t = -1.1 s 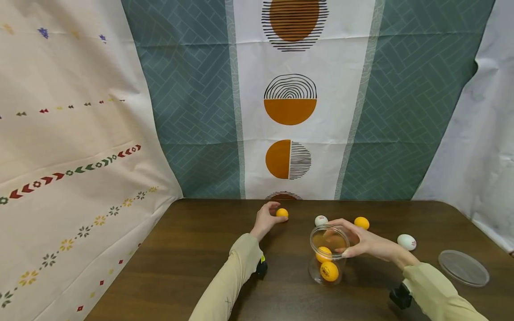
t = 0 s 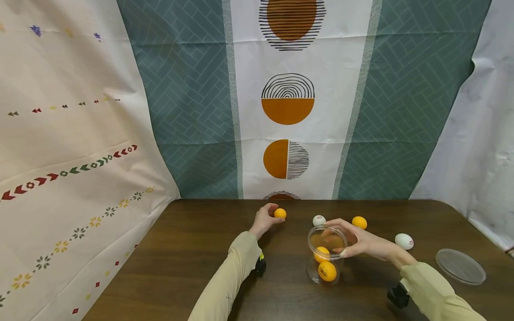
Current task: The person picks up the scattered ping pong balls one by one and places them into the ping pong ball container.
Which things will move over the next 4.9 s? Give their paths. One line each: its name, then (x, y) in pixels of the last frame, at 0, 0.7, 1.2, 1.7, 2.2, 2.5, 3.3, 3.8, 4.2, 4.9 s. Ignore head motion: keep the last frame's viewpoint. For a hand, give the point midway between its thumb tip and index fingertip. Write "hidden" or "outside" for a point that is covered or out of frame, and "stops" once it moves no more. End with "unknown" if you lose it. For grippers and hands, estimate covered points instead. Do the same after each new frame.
orange ping pong ball: (279, 214) (285, 219) (284, 220) (282, 218) (280, 217) (279, 215) (283, 211) (287, 211) (295, 212) (302, 212)
left hand: (279, 213) (284, 219) (283, 219) (281, 218) (279, 216) (278, 214) (282, 211) (286, 210) (294, 210) (301, 211)

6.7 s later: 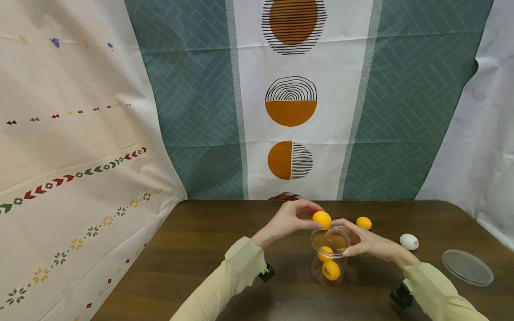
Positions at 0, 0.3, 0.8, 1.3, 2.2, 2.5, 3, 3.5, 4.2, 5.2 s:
orange ping pong ball: (321, 220) (322, 223) (325, 226) (326, 228) (328, 233) (329, 246) (337, 258) stops
left hand: (320, 220) (321, 222) (323, 225) (325, 228) (326, 229) (325, 229) (324, 229) (318, 227) (312, 225) (311, 234)

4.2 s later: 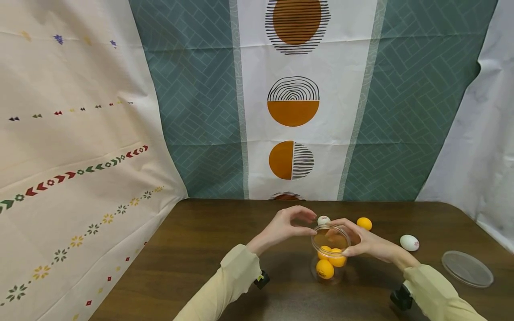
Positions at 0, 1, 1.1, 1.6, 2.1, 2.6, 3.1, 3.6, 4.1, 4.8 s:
left hand: (313, 225) (312, 234) (312, 235) (311, 235) (310, 236) (314, 237) stops
right hand: (333, 237) (332, 238) (332, 238) (329, 237) (325, 236) (325, 235) (325, 236) (324, 236) (325, 235) (339, 228)

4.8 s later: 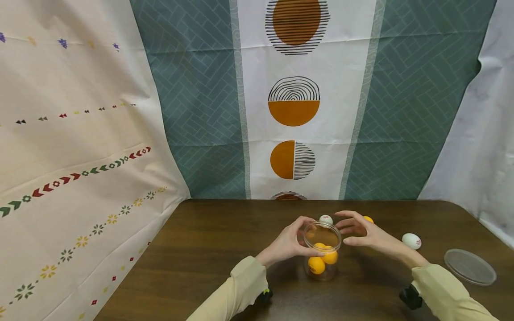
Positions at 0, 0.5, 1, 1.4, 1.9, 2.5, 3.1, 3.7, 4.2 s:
right hand: (340, 227) (352, 223) (373, 218) (386, 219) (400, 222) (410, 226) (411, 233) (405, 240) (405, 243)

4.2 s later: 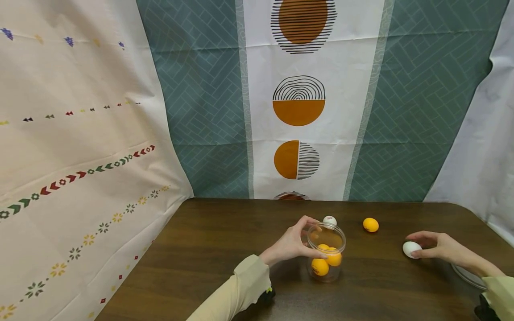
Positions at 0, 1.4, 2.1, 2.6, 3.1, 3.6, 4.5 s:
white ping pong ball: (412, 250) (406, 241) (396, 236) (388, 234) (379, 230) (372, 227) (360, 222)
right hand: (410, 246) (405, 239) (395, 234) (385, 231) (376, 227) (371, 225) (359, 220)

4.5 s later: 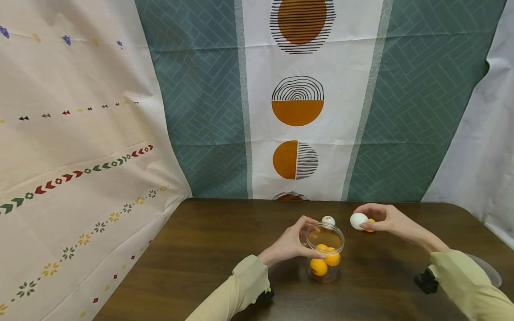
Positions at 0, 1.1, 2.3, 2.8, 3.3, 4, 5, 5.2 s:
white ping pong ball: (359, 221) (342, 218) (327, 223) (326, 224) (325, 224) (315, 246) stops
right hand: (358, 220) (340, 217) (326, 223) (324, 224) (323, 223) (325, 221) (340, 216) (343, 215)

